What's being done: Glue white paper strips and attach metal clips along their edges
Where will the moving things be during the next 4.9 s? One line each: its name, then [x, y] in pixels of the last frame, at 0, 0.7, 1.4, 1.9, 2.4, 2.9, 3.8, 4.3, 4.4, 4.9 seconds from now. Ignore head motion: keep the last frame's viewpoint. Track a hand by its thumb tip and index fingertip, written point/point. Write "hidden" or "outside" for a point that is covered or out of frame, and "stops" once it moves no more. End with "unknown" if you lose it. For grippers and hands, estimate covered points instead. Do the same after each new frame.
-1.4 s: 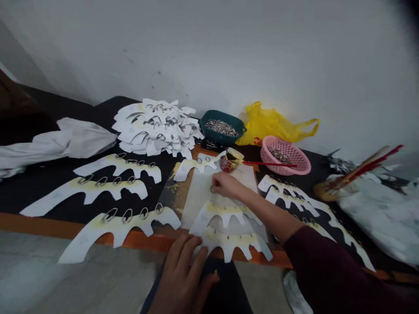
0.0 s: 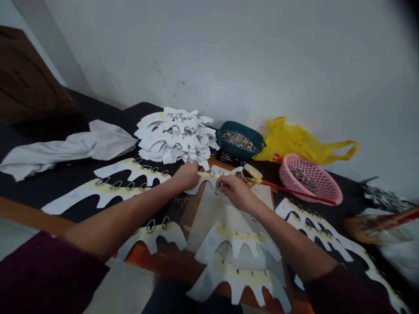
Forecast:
white notched paper strip: [207, 177] [214, 179] [211, 189] [209, 190] stops
small glue cup: [249, 175] [249, 175] [249, 175] [249, 175] [249, 175] [249, 175] [251, 176] [259, 176] [261, 176] [258, 171]
red glue brush: [293, 192] [293, 192] [293, 192] [293, 192] [293, 192] [293, 192] [294, 190] [308, 196] [311, 194] [309, 181]
oval metal clip: [218, 191] [224, 198] [208, 183] [204, 183] [203, 184] [203, 183] hidden hidden hidden hidden
left hand: [198, 176]/[196, 169] [209, 173]/[205, 167] [198, 193]/[199, 197] [194, 197]/[198, 196] [193, 190]/[198, 186] [205, 175]/[203, 170] [248, 185]/[241, 162] [257, 187]/[250, 152] [258, 187]/[251, 152] [257, 183]/[245, 152]
right hand: [222, 189]/[217, 190] [227, 195]/[225, 196] [208, 178]/[206, 178] [204, 180]/[202, 180] [203, 180]/[201, 181] [205, 179]/[201, 181] [258, 219]/[253, 214] [259, 218]/[254, 215] [259, 219]/[255, 217] [264, 217]/[264, 218]

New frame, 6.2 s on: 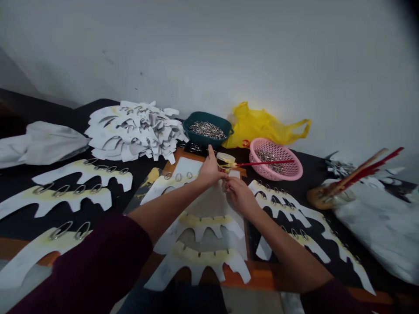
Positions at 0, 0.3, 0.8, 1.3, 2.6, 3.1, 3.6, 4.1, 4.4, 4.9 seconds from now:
oval metal clip: [227, 183] [227, 179] [228, 178] hidden [199, 170] [199, 174] stops
left hand: [227, 176]/[210, 145] [227, 177]/[209, 146] [220, 178]/[214, 145] [216, 169]/[212, 143] [207, 216]/[207, 197] [212, 211]/[211, 191] [213, 209]/[212, 188] [214, 213]/[212, 191] stops
right hand: [231, 190]/[225, 192] [234, 184]/[227, 185] [234, 182]/[227, 182] [233, 180]/[226, 178] [199, 172]/[196, 173] stops

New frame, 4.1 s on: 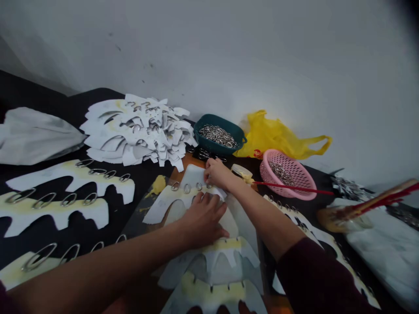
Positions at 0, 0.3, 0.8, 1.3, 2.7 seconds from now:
left hand: [229, 236]/[225, 207] [228, 239]/[225, 209] [228, 238]/[225, 209] [231, 247]/[229, 209] [233, 247]/[228, 212]

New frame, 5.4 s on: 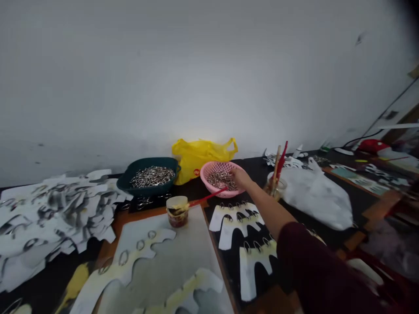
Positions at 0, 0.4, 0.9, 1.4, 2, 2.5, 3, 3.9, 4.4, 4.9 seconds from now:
oval metal clip: hidden hidden hidden hidden [156, 308] [148, 311] [148, 311] [148, 307] stops

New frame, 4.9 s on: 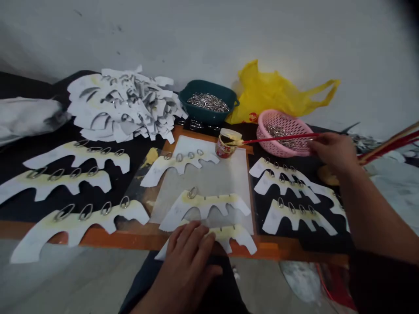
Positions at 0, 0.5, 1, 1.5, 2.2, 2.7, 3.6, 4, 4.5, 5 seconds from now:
oval metal clip: [309, 146] [208, 197] stops
left hand: [216, 260]/[216, 237] [221, 244]/[218, 224] [223, 242]/[220, 220] [235, 247]/[222, 212] [231, 300]/[218, 251] [174, 281]/[177, 265] [237, 243]/[233, 225] [236, 241]/[233, 223] [249, 246]/[235, 211] [249, 264]/[233, 226]
right hand: [307, 142]/[310, 142] [207, 193]/[204, 193] [206, 192]/[203, 194] [206, 191]/[203, 194] [204, 169]/[197, 169] [190, 130]/[190, 129] [218, 192]/[216, 195] [218, 192]/[217, 195] [217, 191]/[217, 195] [221, 194]/[217, 198]

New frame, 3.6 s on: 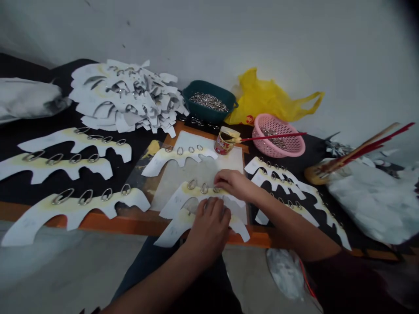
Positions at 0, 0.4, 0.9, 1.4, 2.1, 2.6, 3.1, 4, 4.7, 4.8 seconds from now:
oval metal clip: hidden hidden hidden hidden hidden [197, 151] [229, 186] stops
left hand: [232, 231]/[229, 214] [231, 229]/[229, 213] [243, 232]/[232, 202] [244, 246]/[230, 214] [172, 223]/[179, 227] [213, 257]/[213, 240] [244, 234]/[240, 215] [255, 233]/[247, 199] [179, 199]/[170, 193] [180, 200]/[169, 192]
right hand: [216, 184]/[215, 187] [215, 184]/[215, 188] [215, 184]/[215, 187] [219, 186]/[214, 191] [173, 125]/[175, 120] [200, 148]/[198, 146] [232, 182]/[228, 186] [227, 183]/[225, 187] [242, 188]/[236, 183] [240, 194]/[239, 190]

